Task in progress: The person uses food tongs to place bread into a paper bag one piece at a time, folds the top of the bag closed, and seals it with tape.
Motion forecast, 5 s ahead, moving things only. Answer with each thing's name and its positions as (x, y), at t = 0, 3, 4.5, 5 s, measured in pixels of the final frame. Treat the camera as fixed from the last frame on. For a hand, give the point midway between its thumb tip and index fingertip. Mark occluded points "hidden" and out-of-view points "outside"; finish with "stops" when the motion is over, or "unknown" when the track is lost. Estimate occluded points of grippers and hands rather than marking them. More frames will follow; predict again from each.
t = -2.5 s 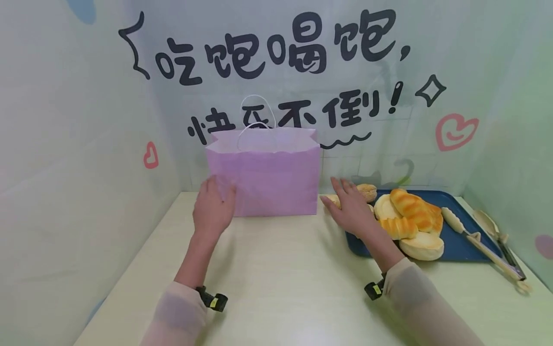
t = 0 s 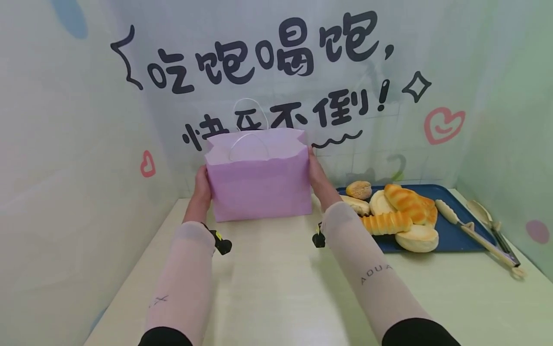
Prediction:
pink paper bag: (259, 179) (281, 241) stops
left hand: (212, 167) (191, 191) (226, 201) (225, 201)
right hand: (304, 149) (352, 190) (468, 224) (469, 230)

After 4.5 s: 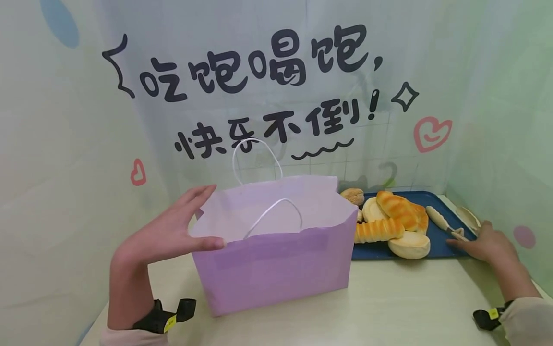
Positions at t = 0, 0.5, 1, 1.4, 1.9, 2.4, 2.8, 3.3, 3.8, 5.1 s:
cream-tipped food tongs: (462, 228) (466, 230) (461, 219) (457, 209) (428, 203) (419, 214) (417, 216) (414, 216) (415, 214) (383, 173)
striped golden croissant: (397, 208) (397, 208) (397, 208) (397, 208) (397, 208) (397, 208) (397, 208) (396, 207) (397, 207) (360, 158)

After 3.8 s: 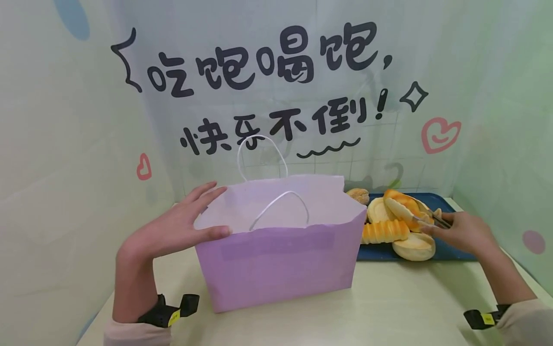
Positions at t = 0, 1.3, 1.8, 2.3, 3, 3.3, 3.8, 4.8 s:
cream-tipped food tongs: (423, 216) (397, 175) (382, 167) (357, 180) (355, 180) (373, 172) (394, 167) (437, 190)
striped golden croissant: (403, 209) (367, 158) (349, 145) (319, 162) (281, 223) hidden hidden hidden
right hand: (418, 224) (390, 179) (377, 173) (355, 187) (355, 189) (373, 179) (386, 173) (428, 203)

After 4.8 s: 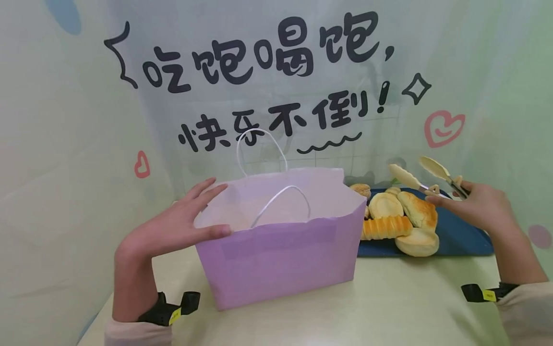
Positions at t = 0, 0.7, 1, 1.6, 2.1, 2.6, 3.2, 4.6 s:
cream-tipped food tongs: (441, 185) (443, 206) (440, 211) (438, 211) (443, 200) (443, 184) (445, 166) (355, 163)
triangular toasted bread: (418, 210) (418, 210) (418, 210) (418, 210) (421, 204) (417, 180) (417, 158) (317, 155)
right hand: (432, 199) (435, 217) (431, 226) (432, 225) (439, 215) (435, 191) (441, 171) (354, 169)

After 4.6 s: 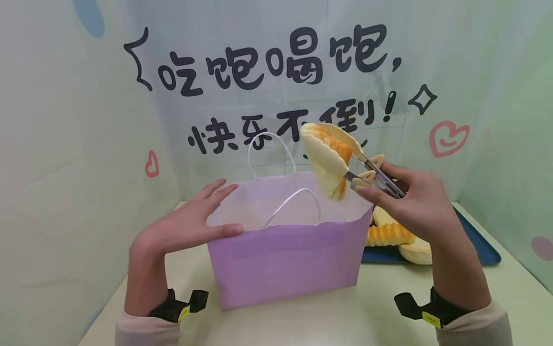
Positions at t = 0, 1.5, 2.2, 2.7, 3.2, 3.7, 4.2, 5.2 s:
cream-tipped food tongs: (363, 168) (396, 168) (404, 187) (403, 203) (405, 213) (406, 213) (409, 202) (417, 171)
round pale swirl bun: (385, 216) (385, 216) (385, 216) (385, 216) (385, 216) (389, 211) (389, 203) (386, 164)
right hand: (362, 174) (392, 176) (398, 197) (400, 217) (403, 218) (401, 225) (407, 207) (414, 178)

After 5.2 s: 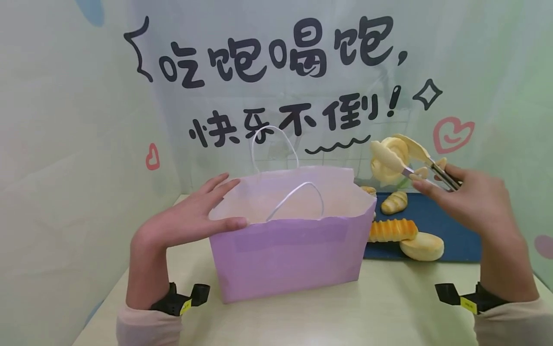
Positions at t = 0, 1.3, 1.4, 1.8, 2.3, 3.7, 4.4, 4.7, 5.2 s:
cream-tipped food tongs: (422, 167) (353, 176) (352, 177) (366, 170) (389, 167) (422, 207) (420, 231) (418, 231) (421, 226)
round pale swirl bun: (391, 161) (317, 163) (317, 166) hidden hidden hidden hidden hidden hidden
right hand: (418, 175) (353, 182) (352, 182) (366, 176) (387, 176) (414, 210) (413, 232) (412, 232) (414, 227)

